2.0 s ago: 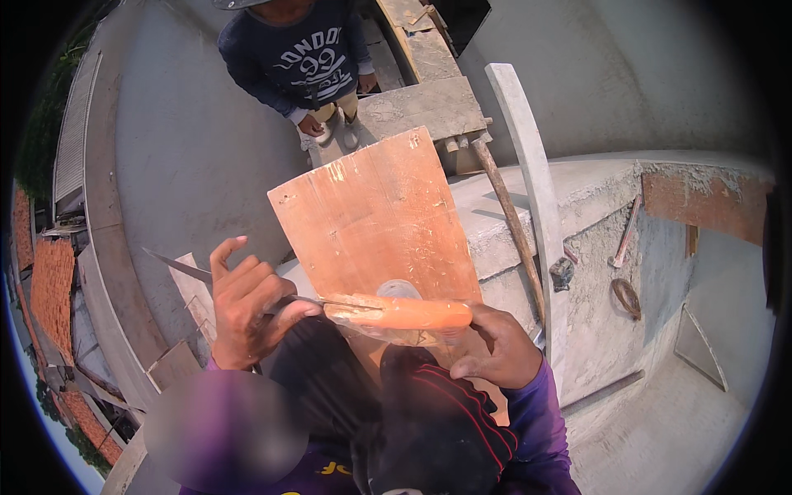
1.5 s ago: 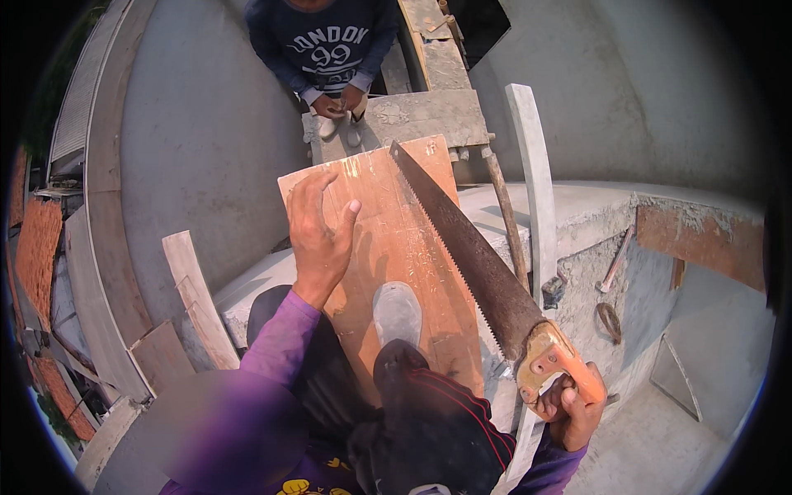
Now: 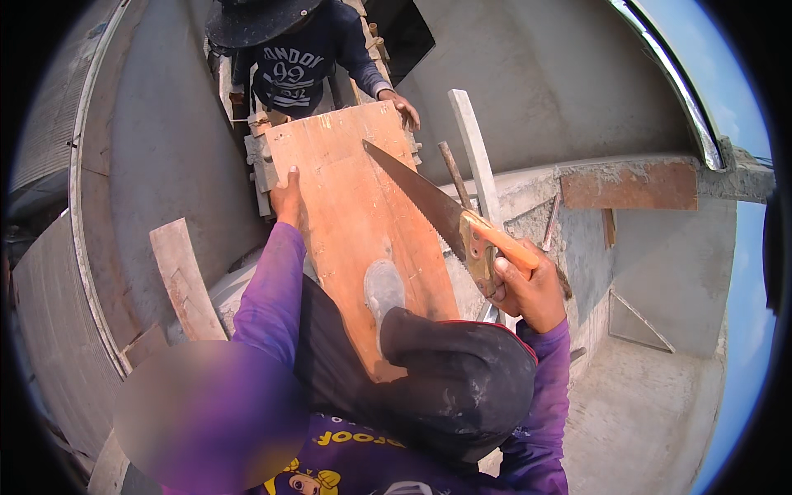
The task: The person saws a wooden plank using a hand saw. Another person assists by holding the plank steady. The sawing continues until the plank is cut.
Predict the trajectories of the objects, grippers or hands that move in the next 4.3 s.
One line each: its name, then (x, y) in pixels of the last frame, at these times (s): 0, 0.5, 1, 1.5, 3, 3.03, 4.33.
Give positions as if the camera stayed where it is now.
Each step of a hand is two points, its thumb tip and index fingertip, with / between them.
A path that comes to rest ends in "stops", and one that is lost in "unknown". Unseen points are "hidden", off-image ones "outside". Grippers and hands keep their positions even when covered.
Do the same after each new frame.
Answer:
hand saw with orange wooden handle: (454, 223) (455, 221) (421, 215) (410, 218) (436, 242) (431, 234) (432, 244)
left hand: (294, 168)/(291, 175) (303, 169)/(266, 156) (305, 181)/(270, 194) (340, 132)/(316, 114) (343, 133)/(315, 113) stops
right hand: (495, 263)/(495, 256) (500, 270)/(499, 257) (447, 261)/(451, 255) (444, 272)/(440, 261) (478, 287)/(466, 265) (464, 274)/(453, 255) (467, 281)/(456, 263)

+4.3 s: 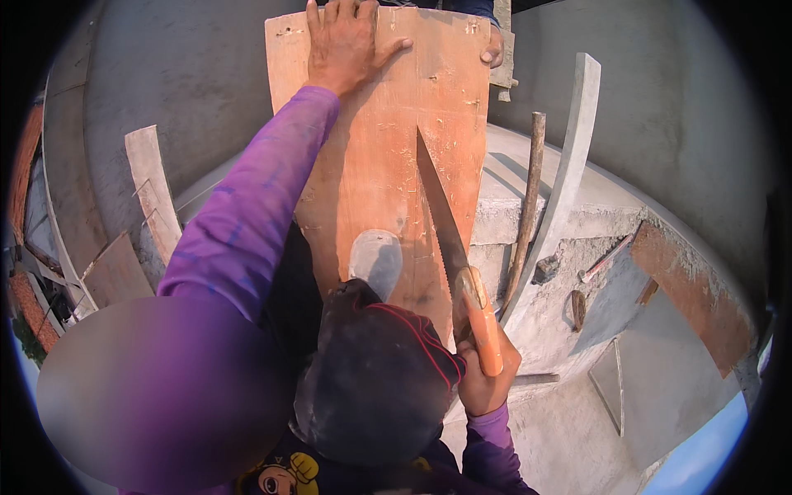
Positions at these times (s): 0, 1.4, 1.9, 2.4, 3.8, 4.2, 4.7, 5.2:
hand saw with orange wooden handle: (454, 254) (447, 210) (435, 194) (434, 181) (431, 189) (439, 185) (426, 126) (430, 198)
reddish plywood plank: (384, 161) (387, 156) (388, 156) (387, 154) (383, 157) (387, 161) (378, 122) (364, 129)
left hand: (412, 44)/outside (403, 42)/outside (408, 41)/(374, 1) (404, 40)/(374, 3) (389, 44)/outside (324, 125)/(322, 127) (315, 70)/(308, 71) (305, 91)/(297, 92)
right hand: (467, 329)/(468, 296) (455, 291)/(456, 259) (439, 271)/(441, 247) (443, 252)/(443, 235) (437, 252)/(438, 231) (452, 228)/(453, 206) (435, 157)/(435, 159) (447, 270)/(445, 267)

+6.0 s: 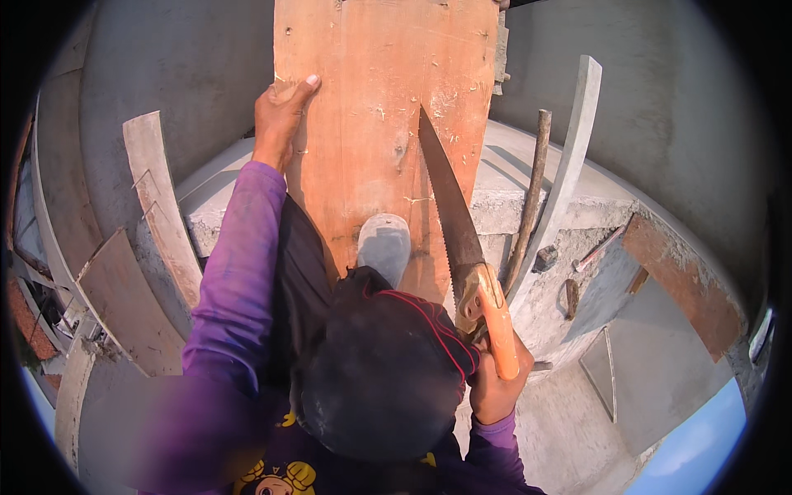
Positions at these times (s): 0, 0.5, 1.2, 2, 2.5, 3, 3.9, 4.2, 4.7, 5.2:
hand saw with orange wooden handle: (463, 245) (453, 223) (444, 157) (444, 182) (453, 193) (441, 163) (442, 192) (458, 278) (448, 248) (442, 203)
right hand: (472, 312)/(472, 282) (461, 299)/(462, 270) (455, 239)/(452, 237) (451, 266)/(449, 250) (461, 278)/(459, 261) (445, 242)/(444, 238) (445, 281)/(444, 269) (468, 358)/(474, 320) (456, 316)/(459, 295) (447, 283)/(447, 260)

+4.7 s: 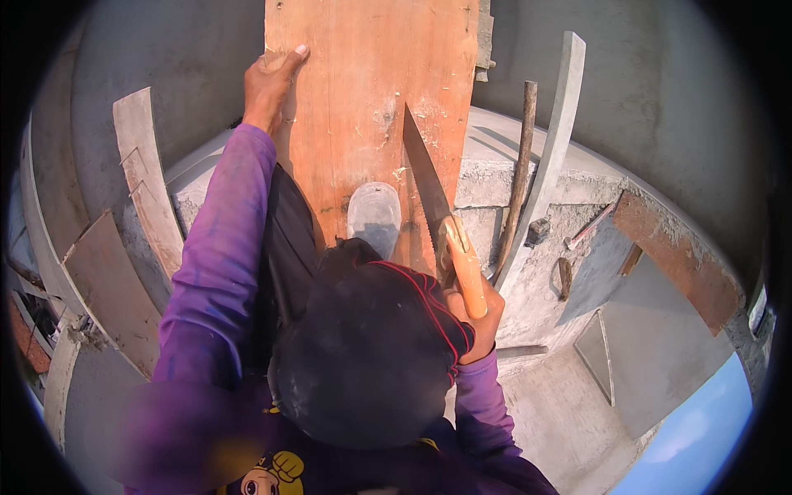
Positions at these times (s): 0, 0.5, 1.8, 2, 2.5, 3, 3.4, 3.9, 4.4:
hand saw with orange wooden handle: (439, 210) (432, 166) (435, 223) (430, 196) (430, 209) (433, 162) (430, 174) (436, 200) (434, 210)
reddish plywood plank: (370, 105) (378, 104) (376, 109) (373, 106) (376, 110) (377, 82) (374, 93) (374, 100) (369, 103)
left hand: (312, 46)/(300, 50) (314, 45)/(300, 48) (310, 45)/(297, 48) (312, 42)/(301, 46) (307, 72)/(291, 75) (307, 45)/(304, 48) (319, 79)/(307, 78) stops
right hand: (451, 280)/(452, 258) (440, 247)/(438, 224) (444, 296)/(445, 271) (438, 271)/(439, 254) (439, 275)/(442, 243) (456, 213)/(457, 184) (441, 262)/(445, 229) (448, 282)/(448, 262) (452, 292)/(449, 267)

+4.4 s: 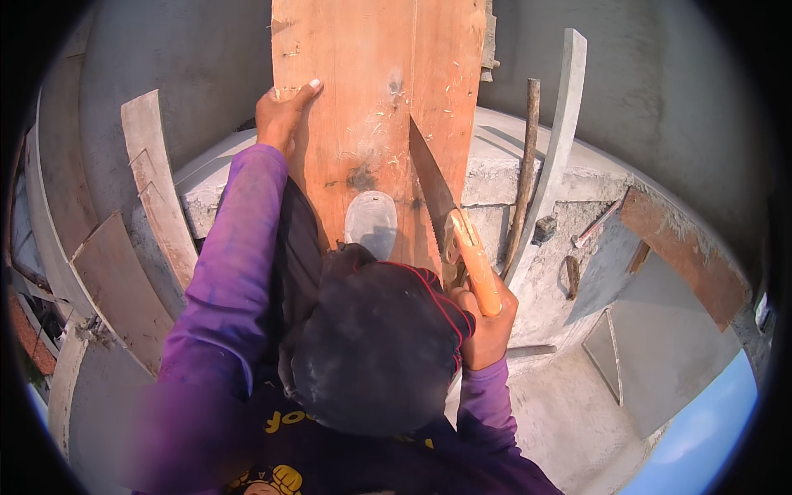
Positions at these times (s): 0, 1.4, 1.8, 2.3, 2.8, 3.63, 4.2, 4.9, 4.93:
hand saw with orange wooden handle: (442, 205) (445, 230) (437, 197) (439, 214) (430, 179) (428, 36) (431, 32) stops
reddish plywood plank: (376, 101) (376, 104) (377, 104) (376, 104) (379, 98) (380, 22) (377, 33) stops
left hand: (321, 81)/(308, 80) (320, 82)/(303, 81) (322, 80)/(307, 79) (323, 80)/(308, 80) (321, 105)/(295, 113) (302, 23)/(299, 31) (314, 88)/(298, 88) (356, 75)/(321, 40) (338, 70)/(292, 47)
right hand: (461, 287)/(458, 262) (455, 306)/(455, 276) (442, 272)/(438, 253) (449, 287)/(447, 271) (443, 229)/(438, 217) (442, 60)/(439, 63) (445, 70)/(445, 55) (451, 92)/(452, 88) (448, 100)/(450, 92)

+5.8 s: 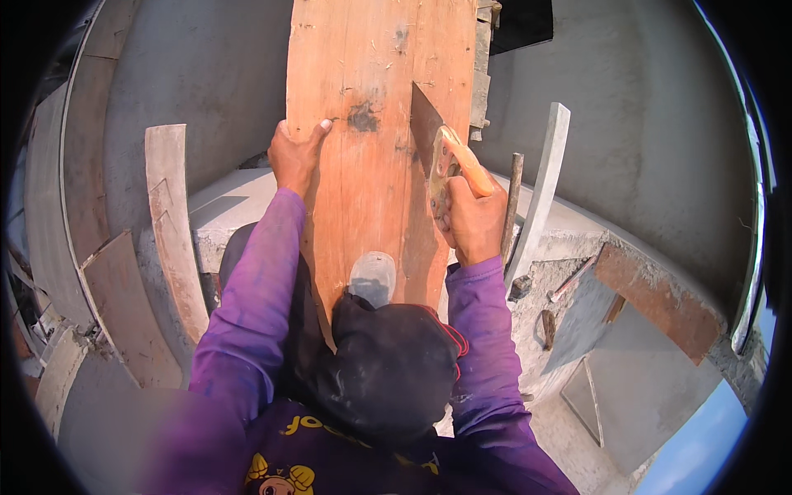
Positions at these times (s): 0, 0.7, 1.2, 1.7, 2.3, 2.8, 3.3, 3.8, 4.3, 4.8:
hand saw with orange wooden handle: (436, 139) (431, 184) (436, 204) (443, 214) (438, 204) (429, 192) (437, 199) (427, 187) (419, 194) (429, 212)
reddish plywood plank: (379, 111) (361, 118) (363, 124) (365, 126) (366, 130) (367, 132) stops
left hand: (328, 122)/(306, 123) (316, 125)/(293, 129) stops
right hand: (452, 186)/(449, 168) (453, 263)/(453, 227) (454, 276)/(454, 238) (466, 280)/(461, 252) (457, 267)/(455, 238) (446, 257)/(446, 231) (452, 267)/(449, 246) (442, 249)/(441, 226) (427, 259)/(425, 246) (438, 277)/(434, 266)

